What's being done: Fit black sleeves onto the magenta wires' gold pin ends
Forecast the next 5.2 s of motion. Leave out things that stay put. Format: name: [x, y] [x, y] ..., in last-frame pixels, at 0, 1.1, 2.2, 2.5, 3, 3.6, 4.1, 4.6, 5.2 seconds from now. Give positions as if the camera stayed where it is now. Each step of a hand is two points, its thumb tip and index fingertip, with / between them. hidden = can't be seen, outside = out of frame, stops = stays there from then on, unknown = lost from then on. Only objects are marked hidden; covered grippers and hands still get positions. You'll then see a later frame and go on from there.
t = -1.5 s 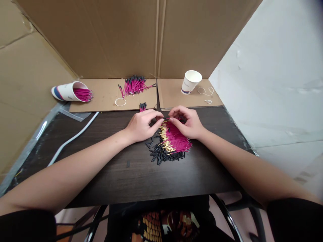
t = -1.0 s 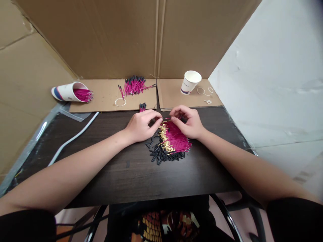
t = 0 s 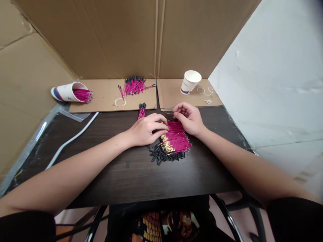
magenta wire with gold pin: [172, 112] [170, 119] [169, 121] [168, 121] [168, 122] [168, 121] [168, 121] [174, 113] [173, 115]
left hand: [167, 131]/[169, 132] [163, 120]/[164, 120] [164, 122]/[166, 122] [164, 122]/[165, 122] [165, 123]/[165, 122] [163, 122]/[164, 121] [163, 123]/[164, 121] [165, 133]/[169, 130] [154, 138]/[155, 138]
right hand: [174, 114]/[174, 113] [173, 119]/[173, 117] [174, 121]/[173, 121] [172, 122]/[171, 123] [172, 122]/[170, 123] [173, 121]/[171, 122] [172, 122]/[171, 122] [178, 114]/[177, 113] [177, 114]/[175, 114]

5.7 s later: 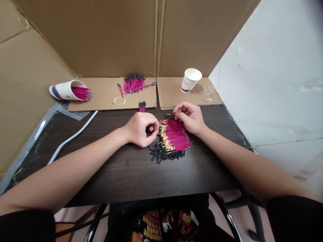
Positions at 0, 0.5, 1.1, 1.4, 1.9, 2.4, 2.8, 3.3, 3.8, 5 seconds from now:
magenta wire with gold pin: [173, 114] [171, 118] [171, 118] [169, 119] stops
left hand: [156, 133]/[155, 133] [160, 122]/[160, 122] [160, 121]/[159, 122] [160, 122]/[159, 122] [160, 122]/[160, 122] [160, 122]/[160, 122] [160, 121]/[159, 122] [163, 121]/[163, 121] stops
right hand: [176, 114]/[175, 114] [174, 118]/[174, 117] [173, 119]/[173, 118] [172, 120]/[172, 118] [171, 120]/[172, 120] [172, 120]/[171, 121] [172, 120]/[170, 121] [171, 119]/[170, 121] stops

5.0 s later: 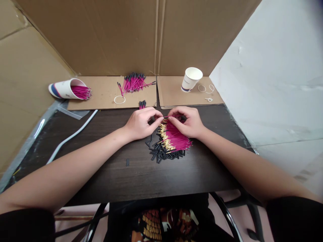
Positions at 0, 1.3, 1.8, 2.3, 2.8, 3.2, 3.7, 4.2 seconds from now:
magenta wire with gold pin: [167, 118] [171, 112] [149, 106] hidden hidden hidden hidden hidden
magenta wire with gold pin: hidden hidden hidden hidden hidden [172, 116] [173, 109] [171, 108]
small black sleeve: [164, 118] [177, 105] [150, 100] hidden hidden hidden hidden hidden
left hand: [162, 119]/[162, 119] [167, 124]/[165, 122] [149, 113]/[145, 119] [147, 116]/[142, 117] [150, 117]/[147, 118] [163, 129]/[162, 129] [167, 131]/[169, 130] [166, 130]/[167, 131]
right hand: [170, 119]/[170, 120] [169, 115]/[169, 116] [172, 111]/[174, 106] [171, 115]/[171, 113] [174, 117]/[175, 118] [173, 116]/[174, 118] [173, 110]/[175, 111] [172, 111]/[170, 110]

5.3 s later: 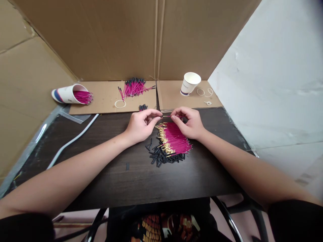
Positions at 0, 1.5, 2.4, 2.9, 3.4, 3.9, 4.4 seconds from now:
magenta wire with gold pin: [169, 116] [167, 119] [167, 119] [168, 113] [173, 114] [162, 112] hidden
small black sleeve: [162, 116] [164, 119] [164, 119] [163, 113] [178, 106] [165, 105] hidden
left hand: [161, 118]/[161, 116] [162, 121]/[163, 118] [162, 121]/[163, 118] [161, 122]/[159, 112] [165, 122]/[165, 123] [159, 120]/[156, 124] [148, 120]/[145, 123]

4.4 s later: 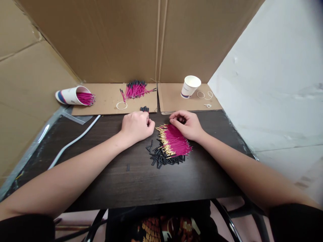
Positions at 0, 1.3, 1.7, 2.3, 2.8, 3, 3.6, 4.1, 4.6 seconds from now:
left hand: [149, 121]/[146, 125] [163, 128]/[165, 127] [162, 128]/[163, 128] [159, 122]/[159, 123] [160, 123]/[160, 123] stops
right hand: [171, 120]/[171, 120] [169, 125]/[168, 127] [169, 125]/[169, 128] [171, 121]/[171, 123] [170, 121]/[171, 124] [171, 122]/[170, 124] [171, 122]/[170, 124] stops

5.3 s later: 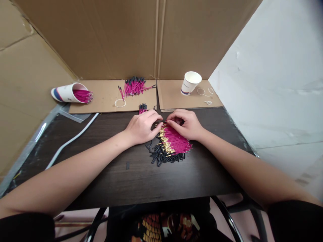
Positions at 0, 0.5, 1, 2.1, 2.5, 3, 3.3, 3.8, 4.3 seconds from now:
left hand: [162, 123]/[162, 121] [162, 123]/[161, 121] [162, 123]/[162, 122] [153, 141]/[149, 140] [155, 140]/[147, 140] [153, 139]/[153, 139] [156, 136]/[155, 136] [162, 121]/[162, 119] [162, 121]/[163, 120]

